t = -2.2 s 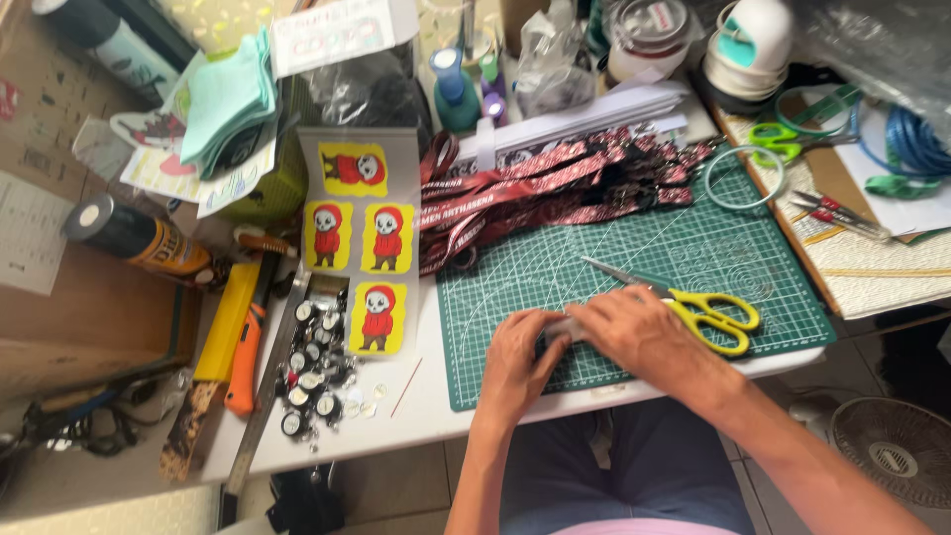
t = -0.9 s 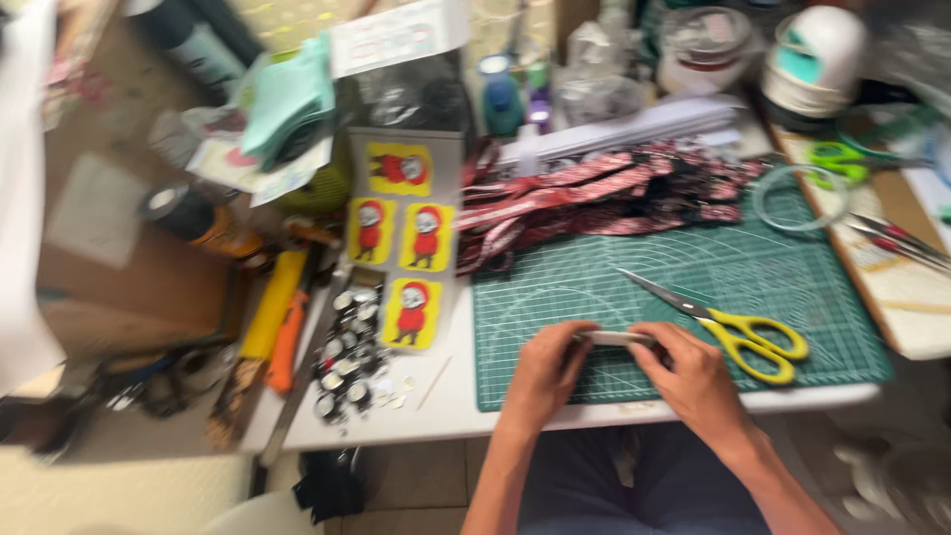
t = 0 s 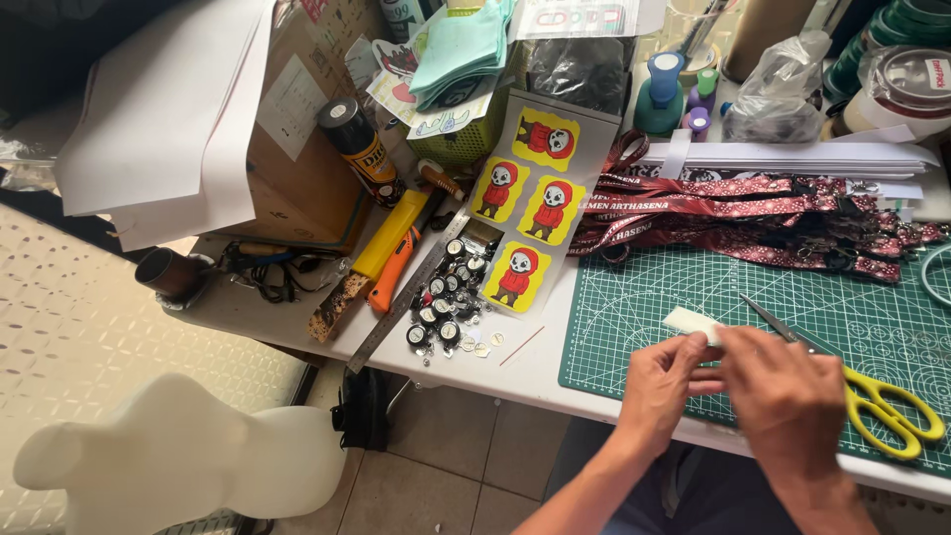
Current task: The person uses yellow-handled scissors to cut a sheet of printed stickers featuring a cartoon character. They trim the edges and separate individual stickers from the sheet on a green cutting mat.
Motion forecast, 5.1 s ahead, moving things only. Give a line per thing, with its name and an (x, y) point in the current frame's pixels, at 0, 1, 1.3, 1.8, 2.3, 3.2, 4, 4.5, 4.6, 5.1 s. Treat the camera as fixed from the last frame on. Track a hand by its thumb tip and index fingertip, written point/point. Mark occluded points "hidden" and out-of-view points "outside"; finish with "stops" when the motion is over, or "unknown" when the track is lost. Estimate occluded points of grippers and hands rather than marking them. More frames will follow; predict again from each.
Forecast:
small white rectangular card: (692, 324) (627, 203) (576, 145) (536, 107) (517, 102) (473, 51) hidden hidden hidden hidden
stack of teal cloth and printed paper cutouts: (449, 67) (449, 67) (449, 67) (439, 32) (435, 33) (424, 26) (427, 21) stops
left hand: (698, 334)/(719, 340) (547, 180)/(540, 172) (469, 119)/(465, 108) (465, 70)/(457, 42) (426, 43)/(430, 47) (418, 39)/(424, 41) (419, 34)/(425, 37) (418, 35)/(423, 39) (418, 36)/(423, 39) (431, 53)/(431, 60)
right hand: (728, 358)/(727, 329) (641, 203)/(630, 199) (587, 140)/(577, 145) (542, 99)/(535, 107) (521, 93)/(519, 100) (474, 47)/(471, 44) (482, 85)/(462, 68) (464, 102)/(457, 81) (462, 102)/(457, 79) (479, 139)/(475, 116)

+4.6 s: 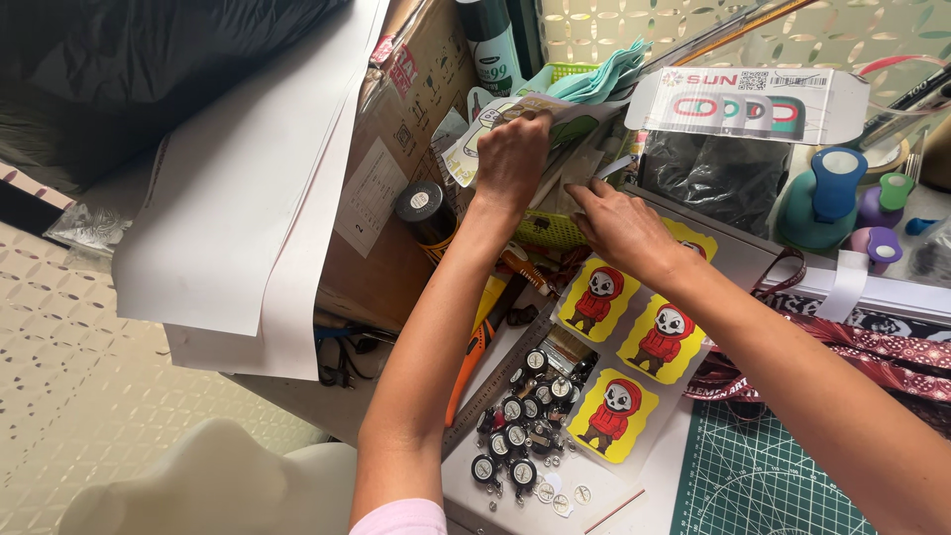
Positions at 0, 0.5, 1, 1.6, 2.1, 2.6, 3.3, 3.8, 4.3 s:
stack of teal cloth and printed paper cutouts: (547, 104) (550, 110) (557, 150) stops
left hand: (531, 130)/(536, 134) (544, 151)/(542, 158) (617, 235)/(611, 230) (862, 414)/(844, 438) (884, 443)/(864, 456) (893, 434)/(867, 456) (901, 429)/(879, 449) (898, 429)/(872, 454) (900, 437)/(879, 454)
right hand: (575, 218)/(572, 187) (596, 278)/(591, 244) (706, 424)/(699, 362) (883, 428)/(883, 421) (847, 431)/(847, 425) (886, 464)/(886, 462) (896, 460)/(900, 475) (893, 462)/(897, 472) (937, 435)/(936, 448)

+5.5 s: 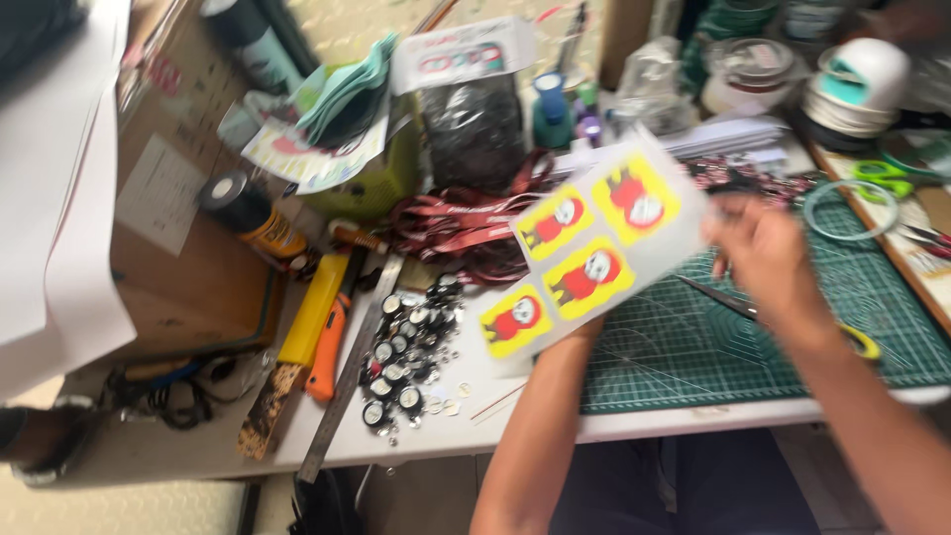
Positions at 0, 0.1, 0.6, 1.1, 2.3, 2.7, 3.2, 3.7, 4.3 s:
yellow-handled scissors: (825, 330) (825, 330) (825, 330) (825, 330) (879, 487) (835, 503) (800, 496) stops
sheet of yellow and red cartoon stickers: (582, 250) (605, 272) (624, 316) (603, 341) (605, 340) (606, 349) (610, 358) stops
left hand: (641, 232)/(617, 197) (652, 241)/(628, 204) (677, 346)/(653, 289) (690, 378)/(715, 381) (721, 383)/(739, 390) (741, 395)/(741, 386) (755, 407)/(746, 396) (756, 410)/(755, 407) (760, 413)/(764, 416)
right hand: (701, 225)/(703, 206) (716, 283)/(715, 264) (747, 337)/(749, 300) (748, 382)/(740, 328) (858, 534)/(836, 489) outside/(793, 512) outside/(767, 501) (768, 528)/(762, 502) (771, 525)/(762, 508)

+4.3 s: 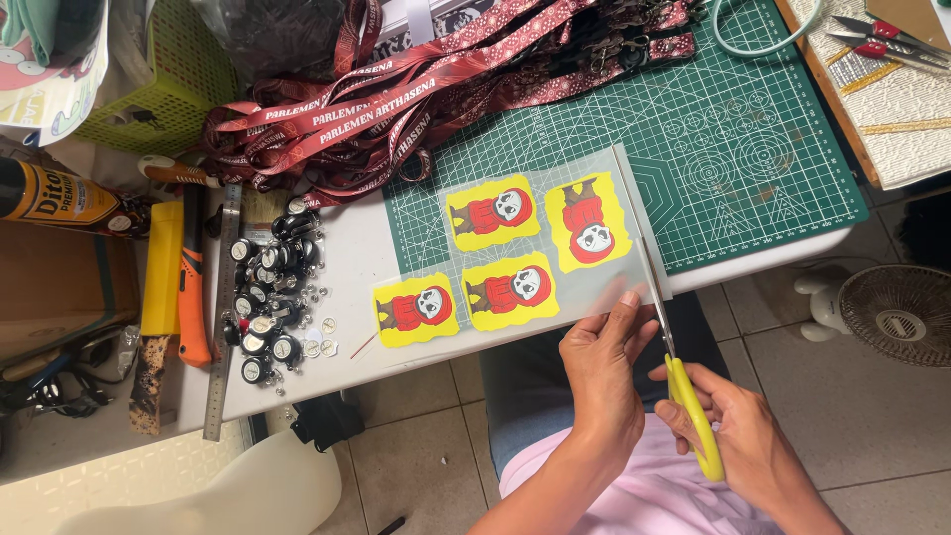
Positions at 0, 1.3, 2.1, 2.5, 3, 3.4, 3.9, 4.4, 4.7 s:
yellow-handled scissors: (675, 369) (682, 352) (677, 331) (677, 323) (676, 317) (676, 313) (668, 305) (670, 299) (660, 283)
sheet of yellow and red cartoon stickers: (511, 260) (518, 263) (519, 264) (522, 268) (522, 271) (525, 276) (519, 277) stops
left hand: (630, 295)/(641, 295) (639, 308)/(647, 303) (645, 309)/(651, 307) (647, 313)/(656, 313) (642, 317)/(653, 319) (645, 324)/(655, 324) (634, 322)/(643, 328) (645, 325)/(657, 324) (636, 321)/(643, 313)
right hand: (648, 403)/(650, 383) (661, 385)/(654, 367) (655, 362)/(649, 349) (658, 358)/(647, 339) (657, 352)/(646, 337) (657, 346)/(647, 335) (654, 339)/(650, 338) (657, 333)/(644, 320) (652, 329)/(633, 300)

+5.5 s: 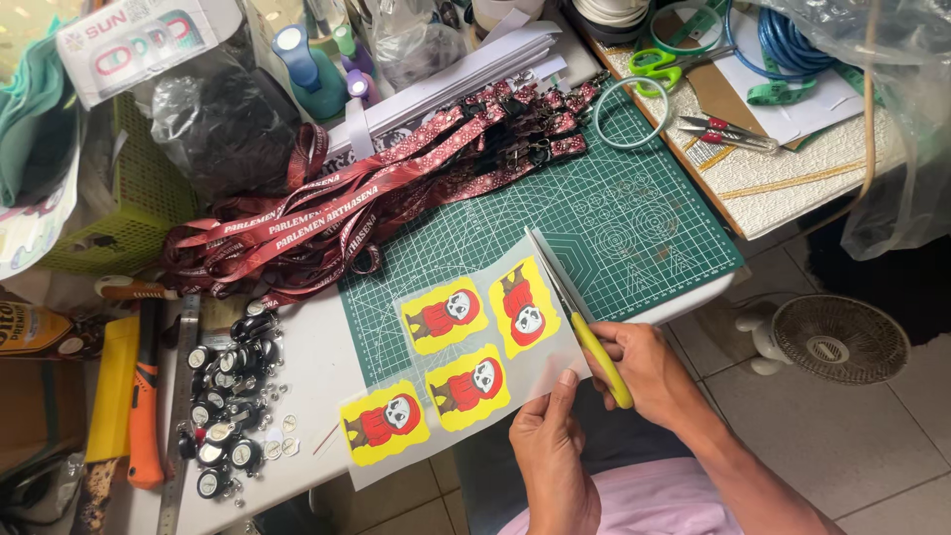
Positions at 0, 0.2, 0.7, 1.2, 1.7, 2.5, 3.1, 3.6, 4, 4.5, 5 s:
yellow-handled scissors: (580, 324) (567, 300) (604, 286) (598, 307) (616, 307) (595, 442) (576, 434) (576, 432) (578, 432) (573, 422) (568, 412)
sheet of yellow and red cartoon stickers: (462, 354) (457, 337) (441, 342) (466, 348) (459, 352) (446, 345) (451, 344) (450, 344) (450, 344) (456, 342) (461, 343)
left hand: (566, 373)/(565, 356) (551, 353)/(556, 339) (546, 367)/(545, 353) (553, 385)/(575, 388) (486, 384)/(507, 377) (496, 368)/(489, 356) (502, 371)/(498, 362) (502, 371)/(500, 364) (502, 370)/(500, 363) (507, 371)/(502, 364) (514, 373)/(512, 371)
right hand: (583, 354)/(570, 349) (566, 326)/(558, 331) (595, 307)/(575, 295) (584, 356)/(580, 317) (599, 349)/(597, 321) (603, 487)/(594, 461) (569, 484)/(571, 454) (568, 479)/(573, 455) (572, 476)/(572, 455) (559, 463)/(568, 427) (555, 451)/(565, 423)

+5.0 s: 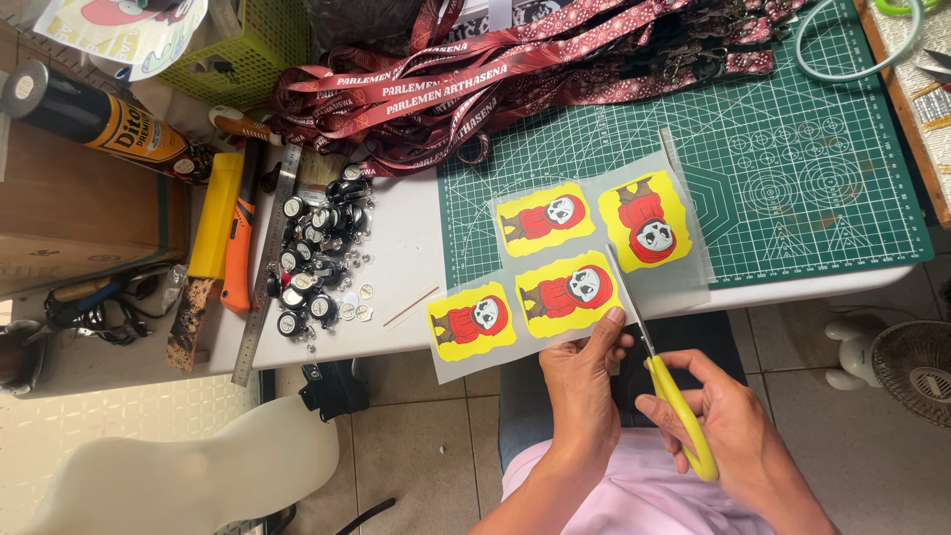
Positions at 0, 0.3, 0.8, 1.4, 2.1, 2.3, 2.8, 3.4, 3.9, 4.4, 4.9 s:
yellow-handled scissors: (658, 367) (653, 357) (653, 344) (644, 332) (640, 309) (634, 297) (629, 281) (615, 244) (658, 260) (634, 413) (728, 358)
sheet of yellow and red cartoon stickers: (565, 265) (564, 263) (571, 269) (564, 271) (552, 275) (547, 278) (538, 280) (521, 280) (489, 290) (473, 299) (519, 242)
left hand: (617, 312)/(612, 309) (616, 314)/(610, 309) (622, 321)/(615, 316) (618, 319)/(614, 314) (616, 315)/(616, 314) (611, 313)/(612, 312) (608, 310)/(608, 306) (598, 299)/(588, 288) (515, 354)/(516, 336) (457, 356)/(470, 336) (537, 252)/(527, 213)
right hand: (634, 401)/(648, 375) (631, 390)/(647, 369) (632, 377)/(643, 356) (626, 363)/(634, 343) (635, 343)/(627, 315) (631, 337)/(624, 307) (626, 317)/(616, 290) (612, 275)/(607, 252) (648, 293)/(640, 275) (648, 454)/(617, 417) (755, 415)/(684, 357)

